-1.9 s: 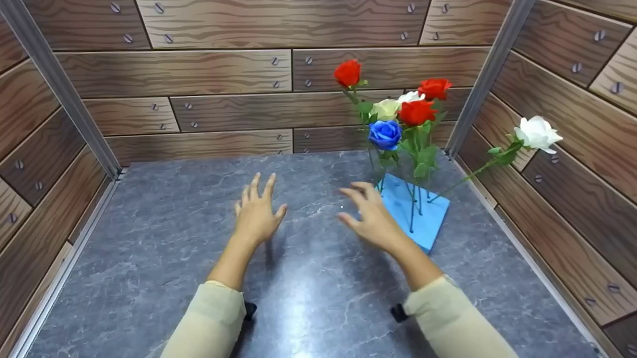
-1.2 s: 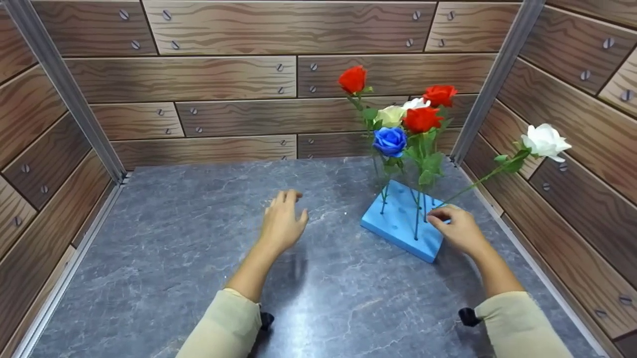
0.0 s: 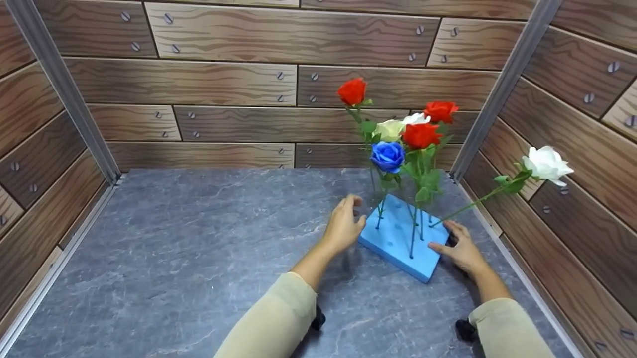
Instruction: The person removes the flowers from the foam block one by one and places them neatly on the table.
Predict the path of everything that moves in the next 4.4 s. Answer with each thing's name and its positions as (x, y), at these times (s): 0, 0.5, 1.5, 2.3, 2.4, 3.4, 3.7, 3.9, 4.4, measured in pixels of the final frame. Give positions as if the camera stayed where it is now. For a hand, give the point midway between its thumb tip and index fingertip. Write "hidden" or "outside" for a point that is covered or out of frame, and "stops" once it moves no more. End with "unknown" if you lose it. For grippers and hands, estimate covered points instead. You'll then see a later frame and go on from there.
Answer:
blue rose: (388, 157) (388, 157) (388, 160) (369, 139) (371, 138) (357, 140) (351, 145) (346, 151) (345, 164)
left hand: (372, 213) (383, 218) (390, 217) (383, 207) (383, 207) (369, 217) (365, 221) (363, 227) (357, 239)

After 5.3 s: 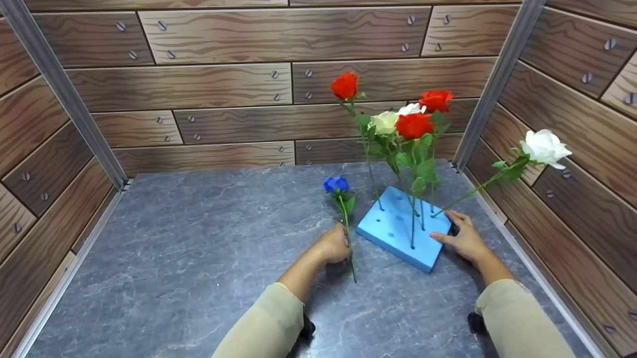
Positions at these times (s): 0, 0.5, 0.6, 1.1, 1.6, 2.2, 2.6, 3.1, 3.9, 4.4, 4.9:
red rose: (414, 125) (414, 125) (414, 125) (414, 125) (414, 125) (414, 125) (414, 125) (414, 125) (399, 140) (395, 133) (380, 121)
left hand: (356, 247) (355, 252) (355, 253) (357, 253) (364, 237) (396, 230) (412, 231) (419, 229) (421, 230) (421, 224) (408, 220)

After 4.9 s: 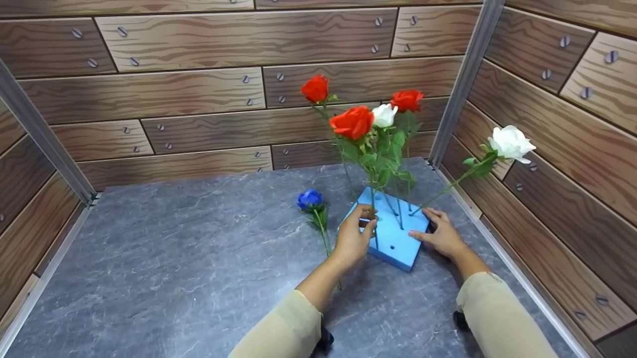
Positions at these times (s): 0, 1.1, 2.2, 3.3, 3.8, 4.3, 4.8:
red rose: (352, 123) (325, 118) (294, 147) (286, 188) (292, 189) stops
left hand: (385, 220) (349, 224) (318, 247) (311, 265) (312, 267) (313, 261) (331, 227)

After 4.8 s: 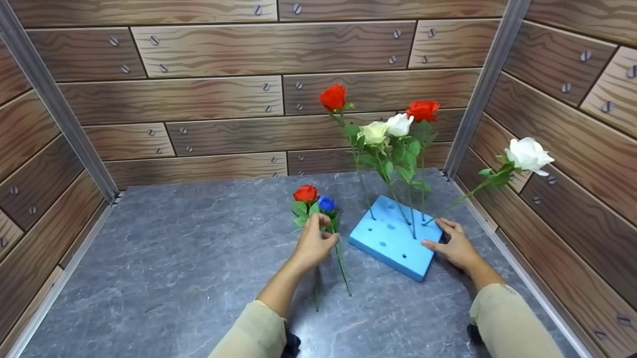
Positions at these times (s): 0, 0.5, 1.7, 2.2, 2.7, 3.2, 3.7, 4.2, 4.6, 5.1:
red rose: (333, 97) (333, 97) (332, 98) (361, 115) (356, 121) (336, 112) (286, 99) (299, 78) (286, 75) (291, 81)
left hand: (344, 233) (366, 221) (379, 211) (384, 214) (382, 212) (379, 208) (375, 196) (369, 197) (360, 199) (346, 203)

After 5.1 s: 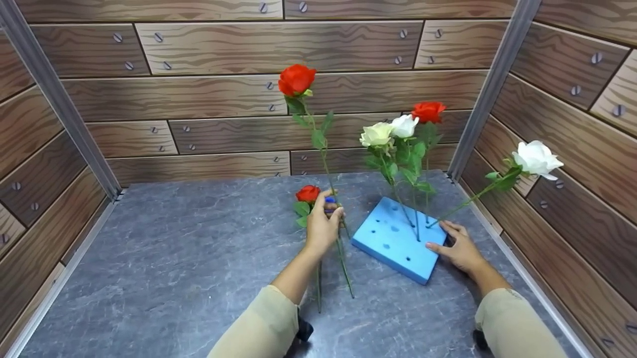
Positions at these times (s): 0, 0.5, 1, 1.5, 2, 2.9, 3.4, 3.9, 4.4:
red rose: (296, 81) (285, 92) (288, 96) (296, 113) (288, 141) (289, 177) (292, 185) stops
left hand: (350, 205) (337, 211) (324, 218) (315, 230) (308, 248) (300, 266) (299, 267) (306, 264) (317, 245)

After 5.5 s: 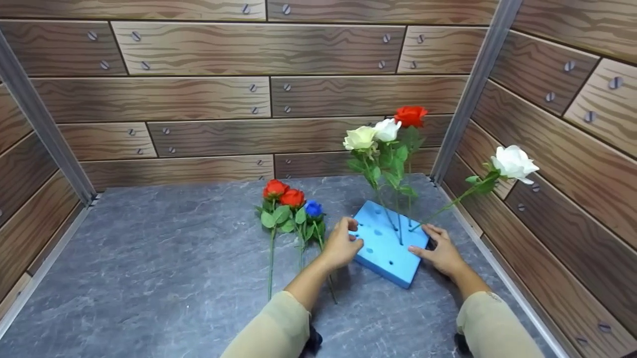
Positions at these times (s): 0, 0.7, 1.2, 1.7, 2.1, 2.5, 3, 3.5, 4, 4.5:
white rose: (386, 130) (386, 130) (386, 130) (387, 133) (369, 166) (354, 165) (345, 143) (343, 131) (346, 126) (325, 134)
left hand: (369, 236) (399, 232) (406, 233) (409, 234) (410, 235) (408, 234) (408, 226) (397, 227) (377, 235) (350, 242)

